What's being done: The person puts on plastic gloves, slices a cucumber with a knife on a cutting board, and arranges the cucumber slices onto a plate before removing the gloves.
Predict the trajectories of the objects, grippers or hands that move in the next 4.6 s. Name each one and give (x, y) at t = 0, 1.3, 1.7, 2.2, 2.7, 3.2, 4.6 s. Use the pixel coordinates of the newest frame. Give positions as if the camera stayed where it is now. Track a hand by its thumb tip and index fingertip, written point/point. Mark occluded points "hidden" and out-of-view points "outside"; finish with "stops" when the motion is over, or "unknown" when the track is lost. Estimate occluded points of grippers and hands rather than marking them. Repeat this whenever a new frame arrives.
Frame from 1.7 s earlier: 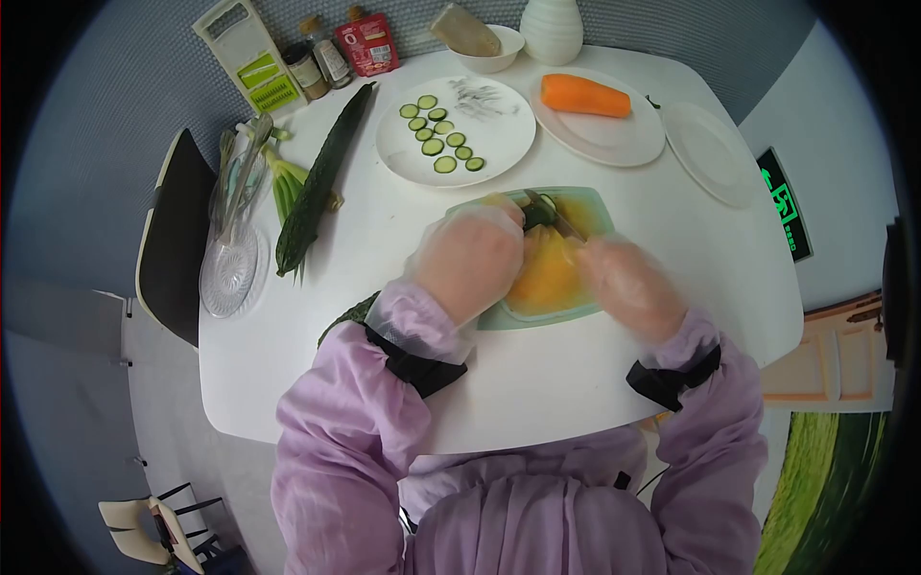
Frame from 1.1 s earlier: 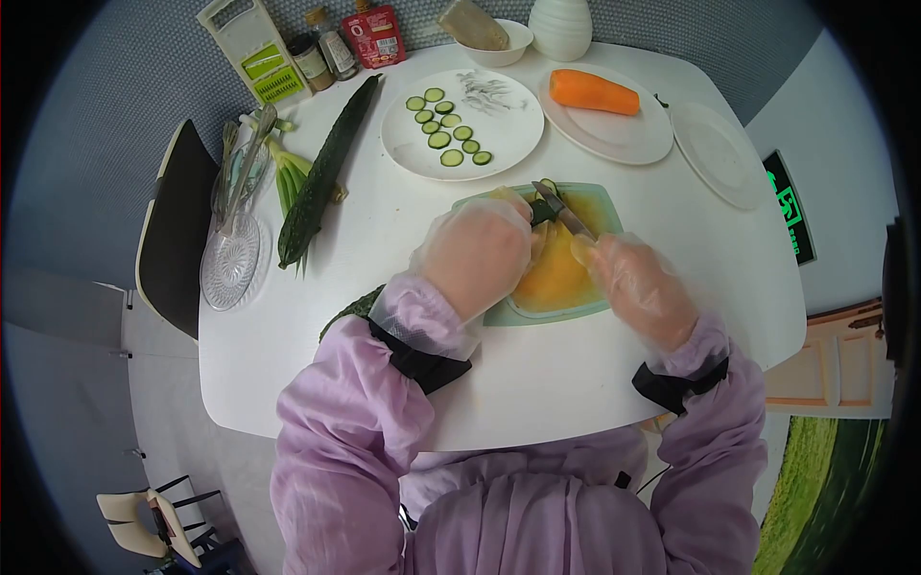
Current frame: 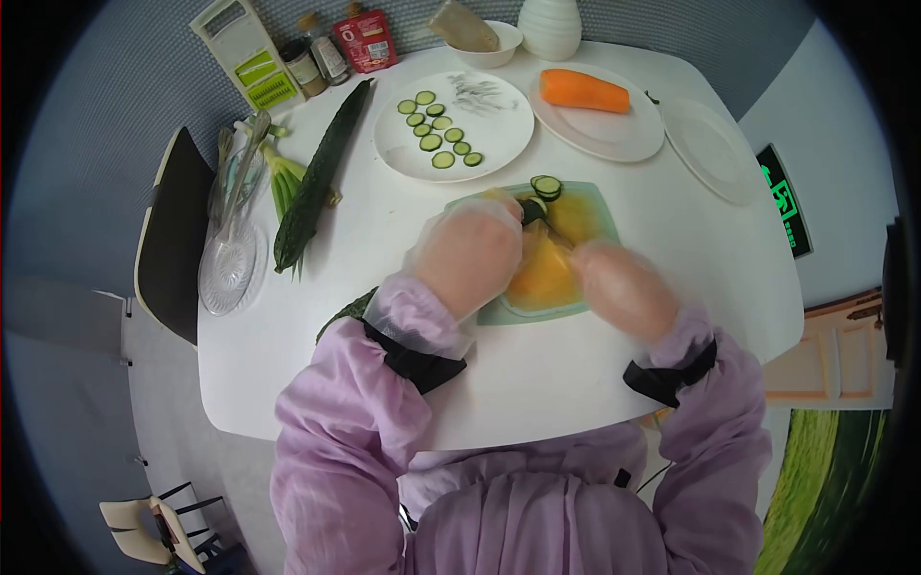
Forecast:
small knife with green handle: (557, 237) (560, 223) (557, 231) (558, 236) (564, 219) (560, 220) (555, 233)
left hand: (525, 238)/(503, 223) (523, 237)/(500, 223) (524, 236)/(501, 225) (525, 237)/(499, 226) (515, 243)/(488, 237) stops

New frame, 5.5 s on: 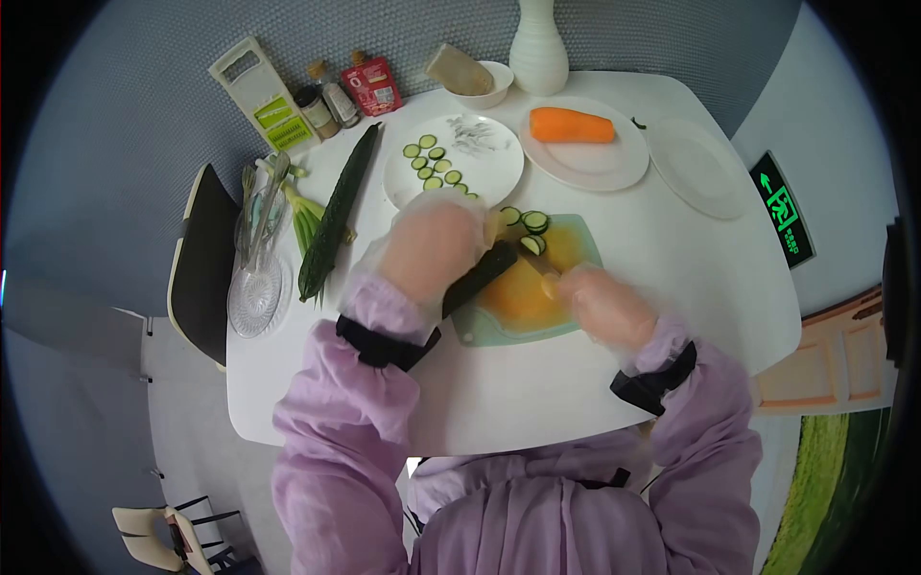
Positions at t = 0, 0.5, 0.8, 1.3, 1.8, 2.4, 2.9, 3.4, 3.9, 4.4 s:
small knife with green handle: (541, 264) (543, 266) (542, 265) (542, 265) (547, 269) (546, 248) (525, 244) stops
cucumber with cut end: (469, 283) (469, 283) (469, 283) (469, 283) (480, 268) (494, 251) (500, 246) (504, 253) (496, 248) (501, 244)
round cucumber slice: (509, 216) (521, 217) (528, 218) stops
left hand: (489, 230)/(469, 224) (502, 220)/(499, 212) (507, 224)/(505, 214) (522, 222)/(518, 213) (539, 240)/(531, 228) (486, 281)/(463, 275) (493, 270)/(464, 259) (491, 275)/(468, 256) (481, 272)/(461, 248) (491, 262)/(468, 253)
right hand: (557, 290)/(559, 299) (560, 289)/(564, 305) (563, 293)/(565, 306) (562, 298)/(563, 303) (566, 299)/(566, 300) (568, 285)/(568, 286) (546, 278)/(553, 277) (552, 271)/(563, 279) (548, 275)/(559, 285) (545, 275)/(559, 280)

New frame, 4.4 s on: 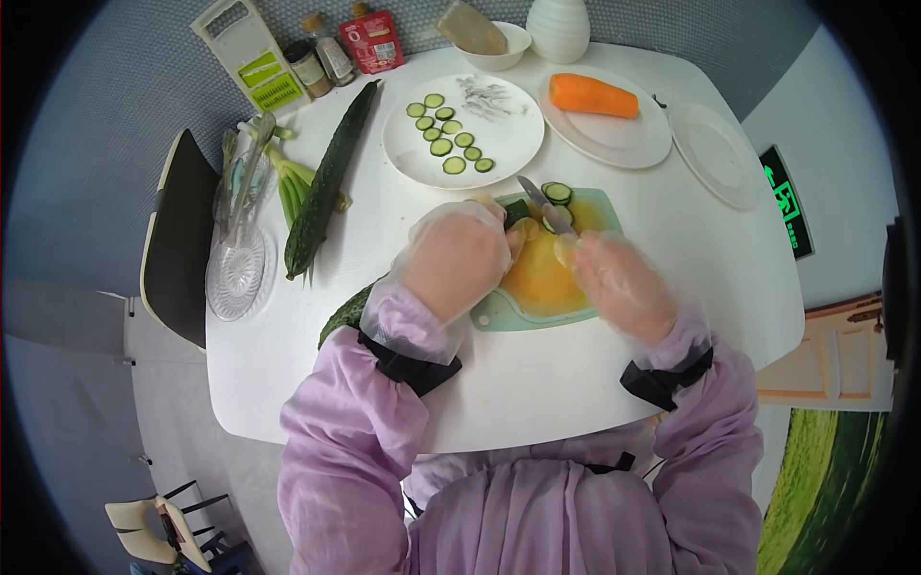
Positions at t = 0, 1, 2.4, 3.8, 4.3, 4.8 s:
small knife with green handle: (557, 221) (557, 223) (550, 233) (553, 241) (553, 229) (551, 229)
left hand: (513, 236)/(486, 225) (512, 247)/(483, 251) stops
right hand: (574, 255)/(588, 260) (574, 260)/(589, 266) (582, 274)/(581, 272) (574, 281)/(576, 277) (576, 274)/(581, 275) (574, 268)/(576, 269)

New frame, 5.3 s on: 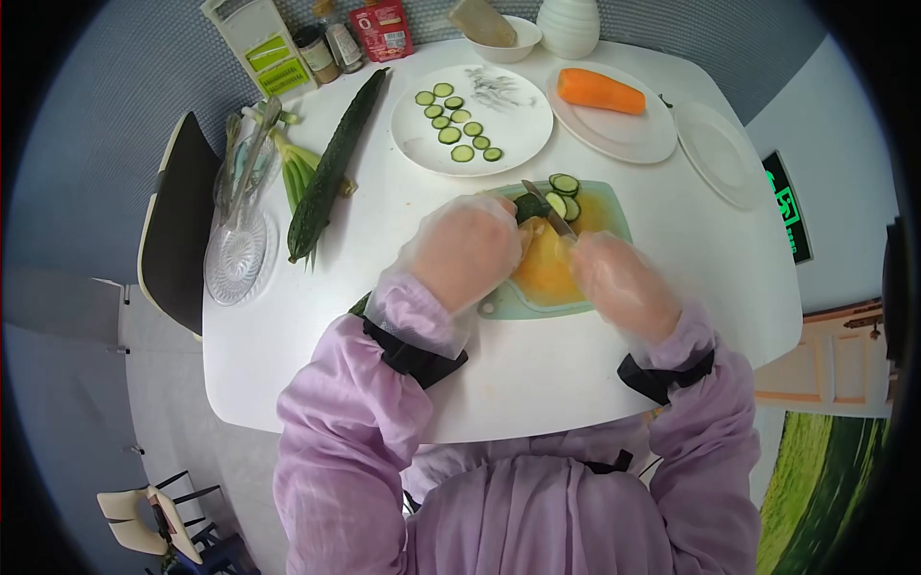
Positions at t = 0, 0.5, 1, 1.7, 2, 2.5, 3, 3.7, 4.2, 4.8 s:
small knife with green handle: (560, 224) (555, 231) (558, 230) (561, 222) (559, 224) (553, 237) (563, 229) (560, 222) (557, 224) (552, 242)
right hand: (582, 266)/(582, 263) (574, 265)/(578, 266) (583, 269)/(585, 274) (582, 262)/(586, 263) (582, 262)/(584, 262) (566, 275)/(575, 276) (579, 270)/(585, 271) (578, 264)/(585, 268) (581, 262)/(582, 263) (572, 278)/(573, 276)

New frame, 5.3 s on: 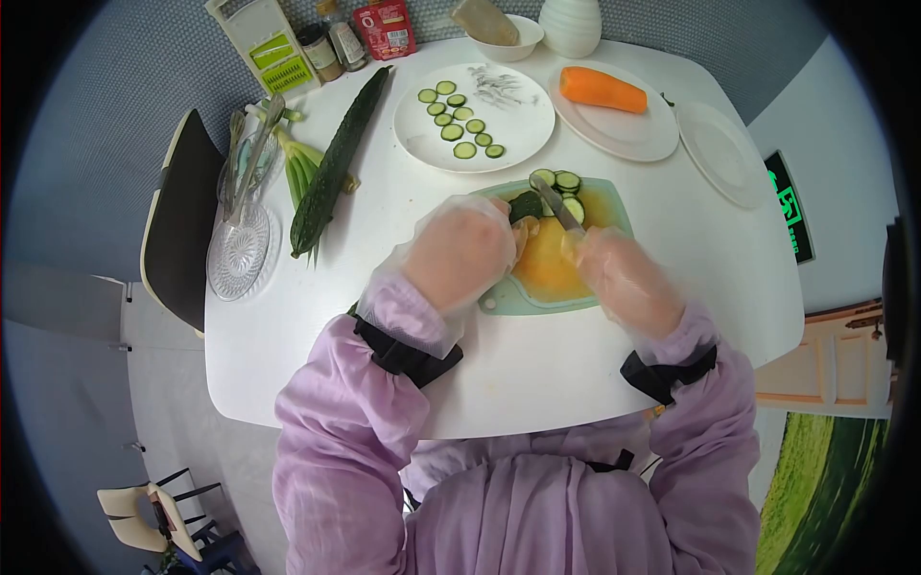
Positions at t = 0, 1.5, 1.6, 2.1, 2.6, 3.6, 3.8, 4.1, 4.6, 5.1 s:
small knife with green handle: (566, 217) (552, 231) (550, 235) (564, 225) (561, 221) (553, 240) (561, 225) (568, 219) (568, 225) (571, 233)
cucumber with cut end: (522, 207) (524, 205) (523, 206) (523, 205) (523, 206) (520, 207) (521, 207) (513, 203) (478, 243) (478, 243)
left hand: (510, 236)/(487, 240) (512, 239)/(487, 242) (516, 237)/(489, 242) (512, 237)/(487, 239) (509, 238)/(489, 242) (517, 237)/(489, 240) (516, 232)/(486, 236) (514, 226)/(489, 209) (537, 188)/(543, 182) (563, 182)/(563, 178)
right hand: (583, 261)/(586, 259) (571, 271)/(574, 270) (569, 271)/(567, 267) (584, 265)/(582, 266) (576, 258)/(589, 264) (572, 280)/(574, 283) (581, 271)/(582, 272) (588, 265)/(590, 272) (591, 268)/(585, 265) (592, 272)/(592, 271)

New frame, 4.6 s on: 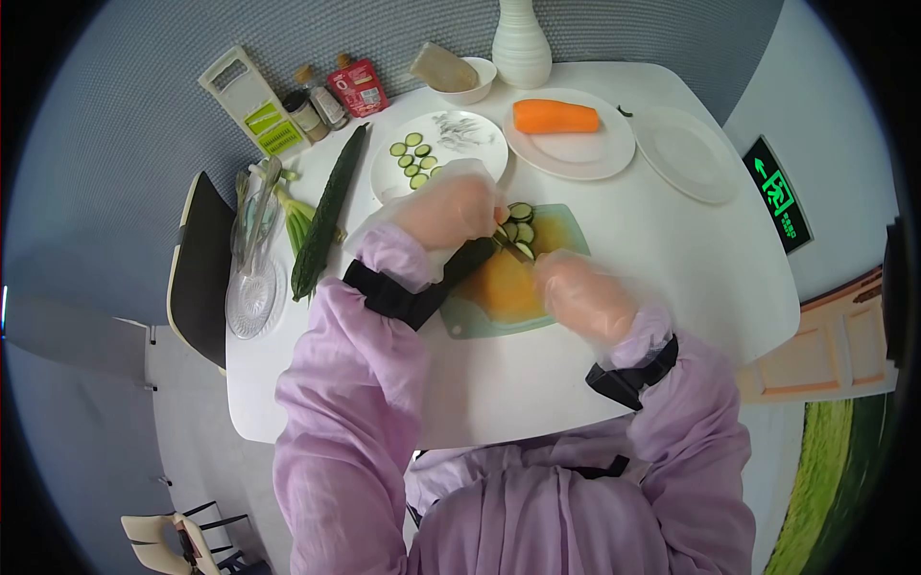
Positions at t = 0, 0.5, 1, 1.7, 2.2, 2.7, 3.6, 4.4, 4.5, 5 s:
small knife with green handle: (518, 253) (520, 260) (539, 256) (564, 250) (564, 265) (558, 301) stops
round cucumber slice: (524, 233) (519, 233) (526, 257) (514, 268) (514, 268) (514, 268) hidden hidden hidden hidden
left hand: (484, 225)/(491, 217) (495, 218)/(498, 213) (512, 247)/(512, 244) (498, 261)/(501, 256) (483, 238)/(485, 232) (460, 244)/(464, 233) (443, 249)/(448, 234) (434, 250)/(444, 237) (433, 250)/(443, 237) (443, 255)/(449, 238)
right hand: (547, 288)/(543, 287) (546, 292)/(547, 292) (545, 292)/(545, 287) (606, 292)/(594, 277) (566, 294)/(585, 294) (538, 267)/(548, 250) (529, 267)/(530, 265) (504, 202)/(503, 197) (505, 209)/(504, 206) (524, 228)/(519, 226)

